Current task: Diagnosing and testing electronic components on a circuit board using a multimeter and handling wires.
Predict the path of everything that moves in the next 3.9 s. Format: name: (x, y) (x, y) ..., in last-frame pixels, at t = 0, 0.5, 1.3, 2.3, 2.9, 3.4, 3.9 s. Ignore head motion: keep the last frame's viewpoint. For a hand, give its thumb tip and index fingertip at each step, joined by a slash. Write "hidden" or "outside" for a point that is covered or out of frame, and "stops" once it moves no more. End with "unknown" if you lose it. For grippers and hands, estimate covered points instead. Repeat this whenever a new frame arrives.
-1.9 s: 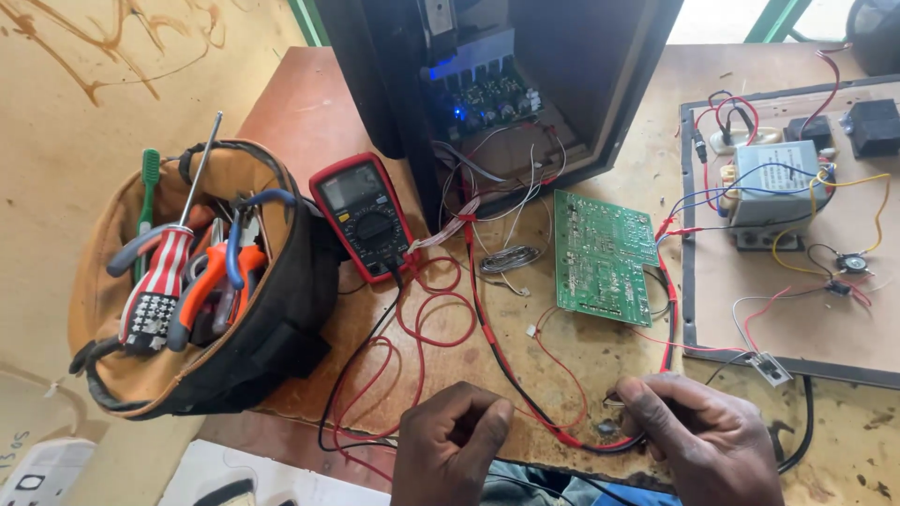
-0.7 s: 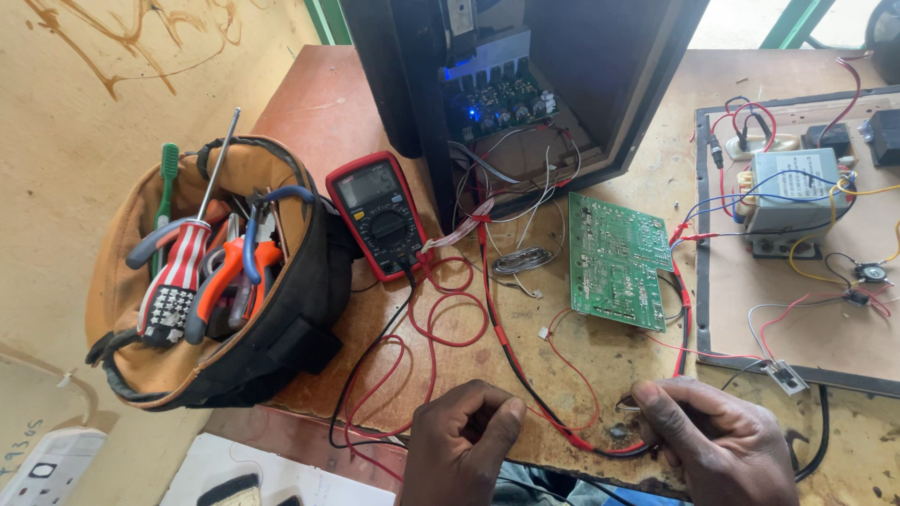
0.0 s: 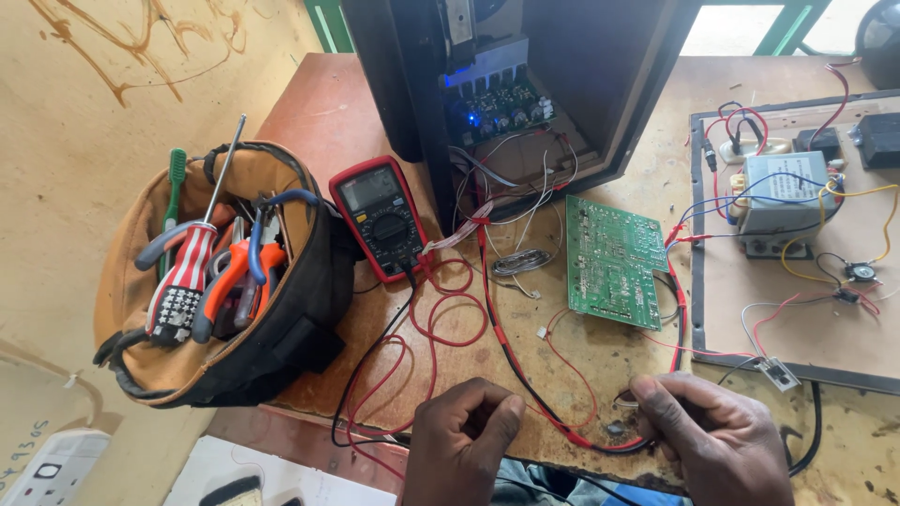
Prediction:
black multimeter probe: hidden hidden hidden hidden (744, 478) (681, 418) (648, 410)
thin red wire: (579, 382) (585, 393) (579, 391) (579, 379) (557, 406) (560, 427) (590, 406)
thin black wire: (728, 374) (730, 384) (731, 384) (728, 401) (697, 417) stops
left hand: (518, 402)/(515, 426) (519, 404)/(513, 433) (509, 403)/(509, 429) (490, 370)/(495, 388) (492, 387)/(500, 408) (508, 412)/(513, 429) (579, 445)/(580, 463)
right hand: (642, 386)/(629, 395) (647, 385)/(636, 401) (646, 383)/(637, 412) (628, 439)/(627, 431) (690, 457)/(664, 418) (638, 401)/(641, 359) (628, 400)/(630, 394)

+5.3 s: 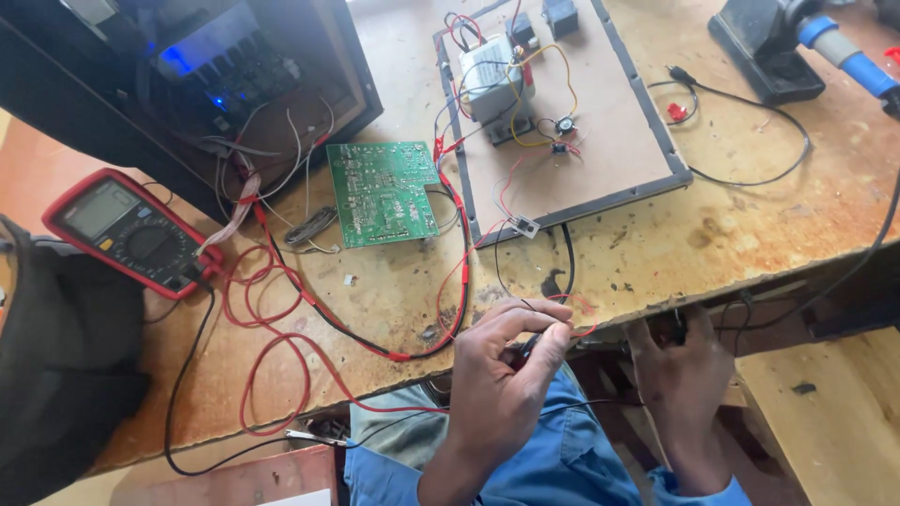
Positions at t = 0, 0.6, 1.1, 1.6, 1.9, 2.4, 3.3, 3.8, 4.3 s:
black multimeter probe: (517, 354) (441, 356) (484, 285) (528, 212) (558, 163) (573, 157) (648, 151) (646, 151) (594, 156)
green power plug: hidden (772, 315) (706, 86) (686, 101) stops
thin red wire: (579, 332) (543, 322) (501, 269) (485, 243) (478, 242) (424, 254) (469, 263) (466, 264) (440, 275)
thin black wire: (501, 274) (408, 288) (343, 218) hidden hidden hidden hidden hidden hidden
left hand: (564, 325)/(570, 339) (498, 318)/(510, 331) (453, 253)/(470, 260) (431, 227)/(439, 233) (425, 227)/(437, 245) (582, 235)/(578, 257) (672, 214)/(672, 235) (669, 215)/(670, 237) (628, 232)/(630, 250)
right hand: (632, 315)/(672, 310) (756, 322)/(768, 312) (699, 82)/(735, 129) (730, 83)/(729, 95) (550, 168)/(522, 177) (537, 167)/(550, 167) outside outside (777, 138)/(753, 130)

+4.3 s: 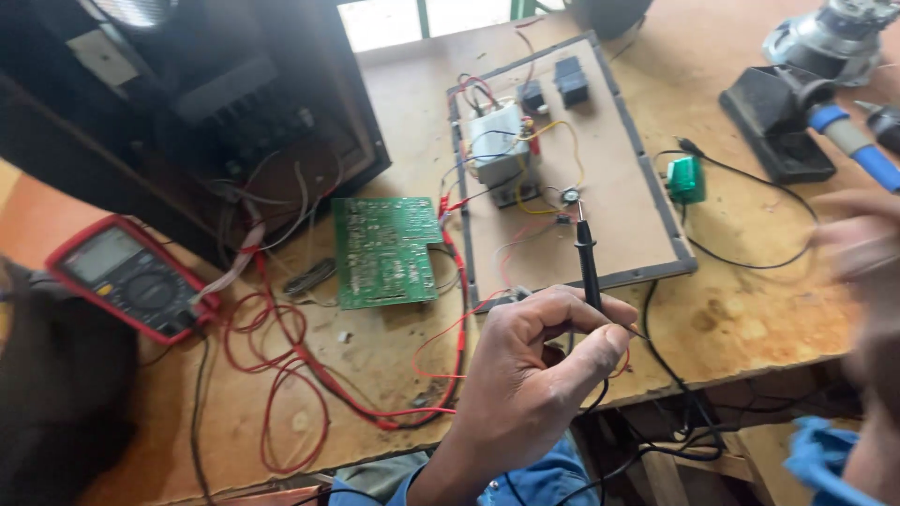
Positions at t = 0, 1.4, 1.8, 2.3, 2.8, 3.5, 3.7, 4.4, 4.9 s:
green and tan circuit board: (385, 250) (385, 250) (375, 245) (357, 225) (365, 216) (422, 177) (565, 64) (670, 84) (657, 98)
black multimeter probe: (588, 260) (125, 224) (164, 237) (275, 297) (267, 294) (256, 289) stops
thin red wire: (429, 351) hidden hidden (460, 289) stops
thin black wire: hidden hidden hidden hidden hidden (362, 256) (392, 290) (437, 278) (392, 309)
left hand: (620, 339)/(622, 355) (70, 278)/(135, 281) (191, 261)/(195, 293) (260, 283)/(247, 315) (253, 268)/(264, 261) (294, 249)/(310, 228) (371, 251)/(383, 235) (415, 238)/(402, 224) (433, 219)/(428, 222)
right hand: (779, 245)/(755, 232) (288, 385)/(317, 390) (341, 325)/(359, 307) (342, 257)/(345, 246) (420, 255)/(413, 257) (476, 201)/(485, 202) (641, 99)/(626, 123) (687, 78)/(695, 110) (668, 100)/(703, 123)

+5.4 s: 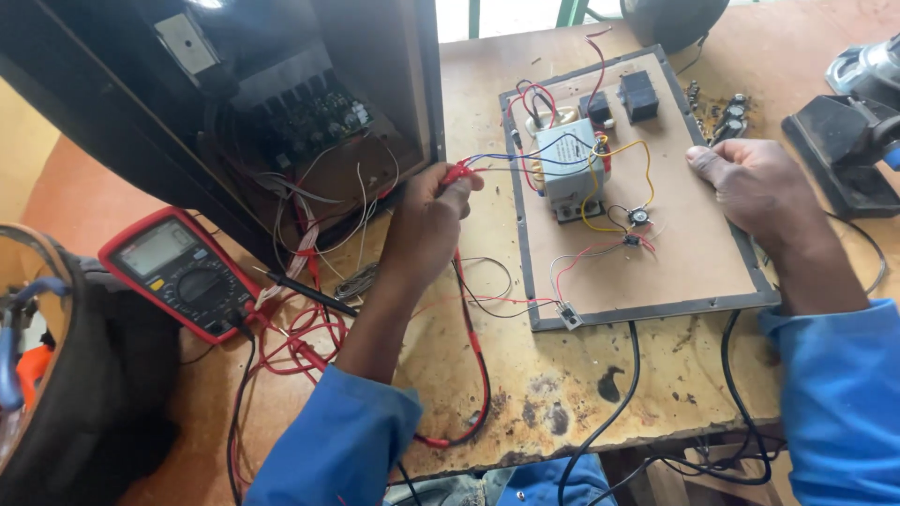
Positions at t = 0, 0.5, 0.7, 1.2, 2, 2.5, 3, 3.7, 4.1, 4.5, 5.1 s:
speaker back panel with transformer: (630, 197) (559, 207) (548, 210) stops
small module with thin red and black leads: (570, 316) (570, 316) (570, 316) (558, 290) (607, 250) (609, 237) (603, 241) stops
thin red wire: (506, 299) (506, 299) (506, 299) (506, 299) (565, 266) (556, 235) (480, 172) (471, 249) stops
thin black wire: (489, 267) (489, 267) (489, 267) (489, 267) (489, 267) (489, 267) (489, 267) (489, 267) (509, 258) (502, 207) (489, 230)
left hand: (459, 187)/(477, 188) (434, 218)/(434, 221) (421, 224)/(424, 218) (453, 225)/(420, 184) (527, 269)/(548, 264) (542, 239)/(548, 224) (389, 136)/(423, 139) (519, 288)/(533, 258) (451, 276)/(450, 275) (463, 218)/(476, 225) (453, 223)/(454, 237)
right hand: (689, 151)/(687, 184) (623, 171)/(635, 201) (614, 193)/(632, 207) (552, 306)/(550, 294) (603, 259)/(601, 249) (609, 246)/(603, 236) (602, 251)/(600, 240) stops

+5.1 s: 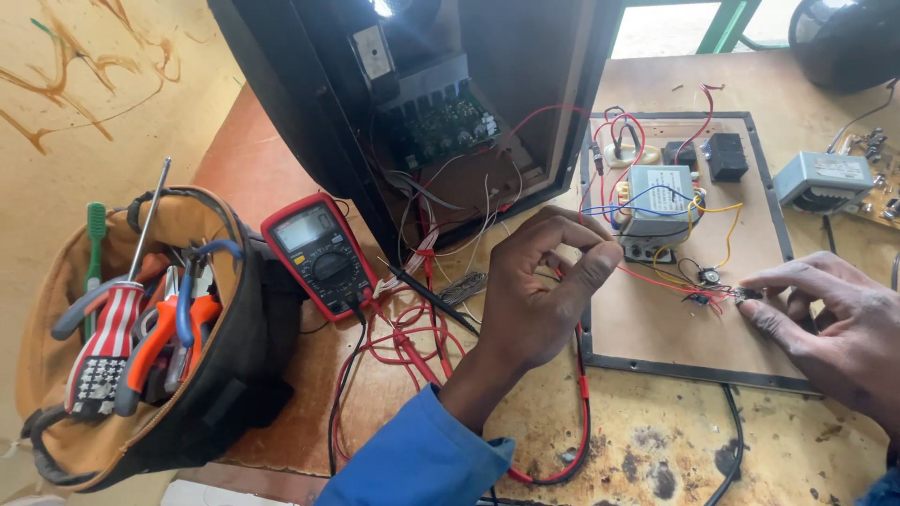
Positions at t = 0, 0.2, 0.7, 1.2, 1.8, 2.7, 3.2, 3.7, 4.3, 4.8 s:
thin black wire: (650, 261) (646, 267) (639, 264) (643, 274) (650, 278) (654, 309) (662, 338) (663, 337) (663, 339) (670, 341)
left hand: (613, 249)/(610, 263) (612, 250)/(609, 261) (591, 240)/(591, 251) (592, 241)/(589, 255) (595, 246)/(589, 261) (604, 258)/(593, 273) (626, 285)/(617, 288) stops
right hand: (745, 304)/(741, 286) (745, 303)/(743, 286) (746, 304)/(744, 285) (747, 310)/(742, 287) (750, 312)/(741, 295) (747, 306)/(744, 287) (747, 303)/(744, 286) (749, 308)/(748, 284) (752, 311)/(753, 276) (781, 297)/(762, 275)

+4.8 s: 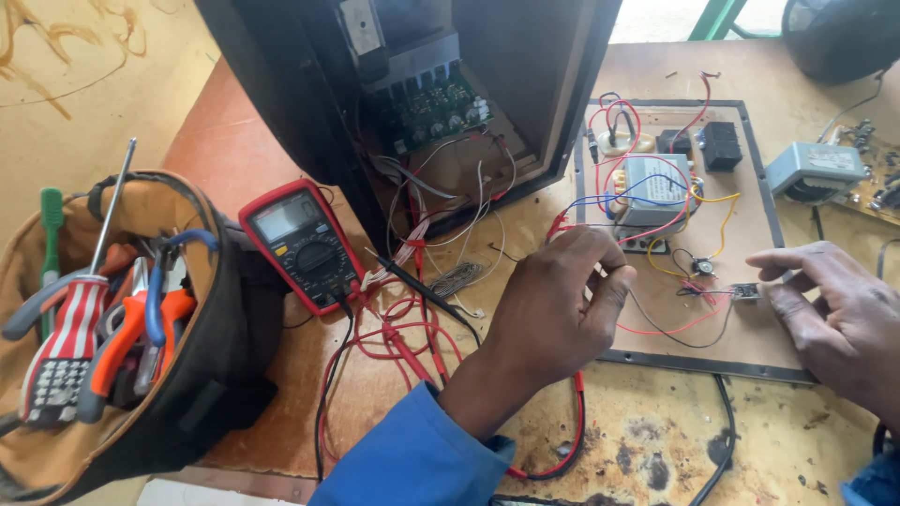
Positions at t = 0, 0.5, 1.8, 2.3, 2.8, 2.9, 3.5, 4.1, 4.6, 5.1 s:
green and tan circuit board: (869, 171) (869, 171) hidden hidden hidden (823, 112) (652, 195) (611, 129) (613, 139) (540, 146)
small module with thin red and black leads: (745, 291) (759, 290) (744, 316) (744, 316) (744, 316) (744, 316) hidden hidden hidden hidden
red and white ribbon cable: (395, 263) (395, 263) (395, 263) (400, 257) (369, 204) (392, 177) (520, 208) (524, 210) (530, 220) (520, 211)
left hand: (622, 274)/(612, 281) (628, 276)/(620, 286) (574, 270)/(560, 210) (377, 289)/(379, 271) (380, 204)/(392, 206) (391, 187)/(406, 183) (549, 247)/(562, 211) (542, 223)/(553, 216) (520, 217)/(536, 214) (506, 218)/(527, 199)

